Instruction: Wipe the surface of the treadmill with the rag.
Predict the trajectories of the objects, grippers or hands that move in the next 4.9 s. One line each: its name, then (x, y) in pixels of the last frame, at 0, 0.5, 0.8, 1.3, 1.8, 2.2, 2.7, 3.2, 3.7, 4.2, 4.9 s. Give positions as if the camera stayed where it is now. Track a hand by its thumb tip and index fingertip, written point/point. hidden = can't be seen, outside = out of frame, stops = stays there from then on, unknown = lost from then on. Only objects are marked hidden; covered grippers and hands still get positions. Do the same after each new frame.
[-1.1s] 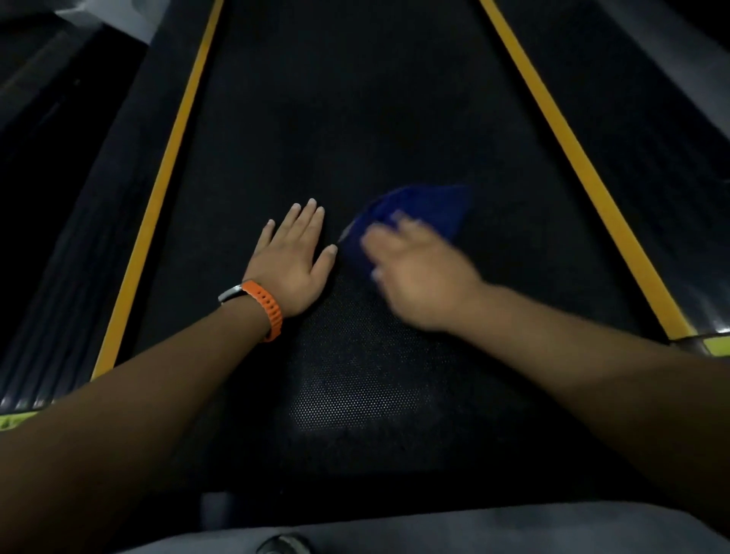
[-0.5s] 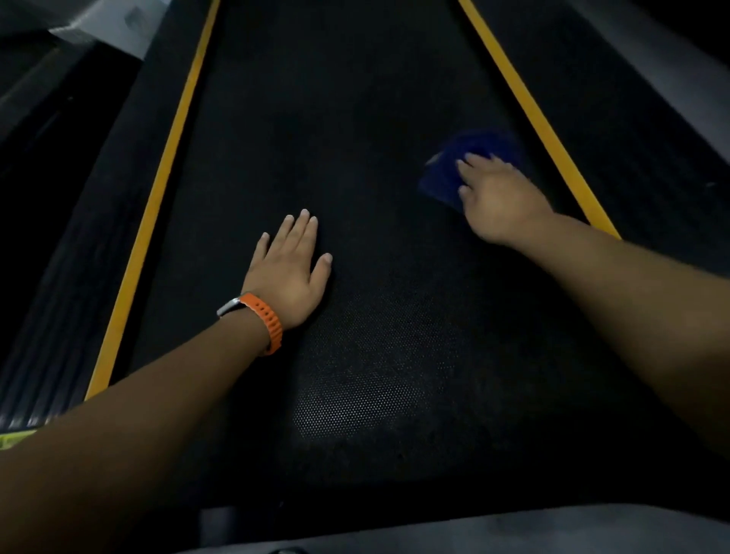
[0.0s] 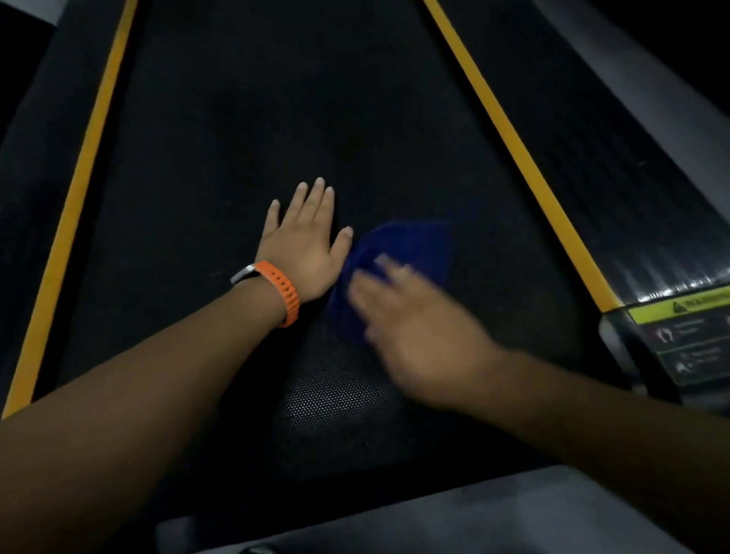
blue rag: (394, 270) (438, 320) (487, 231) (424, 164) (413, 137) (357, 116) (286, 138) (179, 215) (141, 232) (160, 145) (129, 259)
left hand: (342, 225)/(323, 186) (349, 222)/(330, 183) (349, 221)/(330, 183) (350, 223)/(331, 184) (259, 226)/(242, 188) (201, 227)/(183, 192) (201, 228)/(184, 192) (152, 230)/(144, 194) (85, 221)/(70, 184) (76, 215)/(67, 179) (90, 221)/(72, 189)
right hand: (376, 334)/(364, 297) (470, 357)/(443, 305) (474, 240)/(470, 200) (431, 201)/(422, 174) (424, 163)/(422, 159) (372, 152)/(367, 147) (295, 169)/(291, 170) (216, 245)/(198, 232) (185, 234)/(155, 227) (191, 167)/(168, 130) (176, 283)/(130, 266)

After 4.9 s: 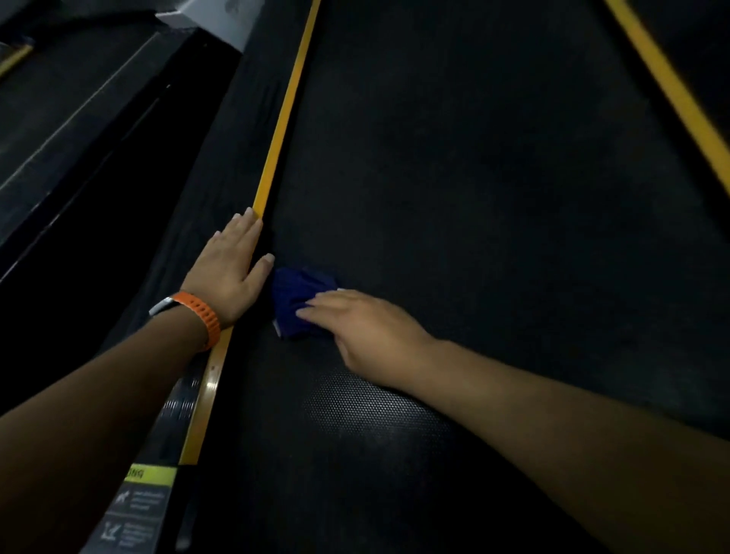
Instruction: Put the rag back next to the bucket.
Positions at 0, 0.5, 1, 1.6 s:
blue rag: (302, 302) (578, 213) hidden hidden
left hand: (268, 253)/(254, 218) (387, 211)/(367, 178) unknown
right hand: (339, 333)/(302, 309) (622, 170)/(575, 176) unknown

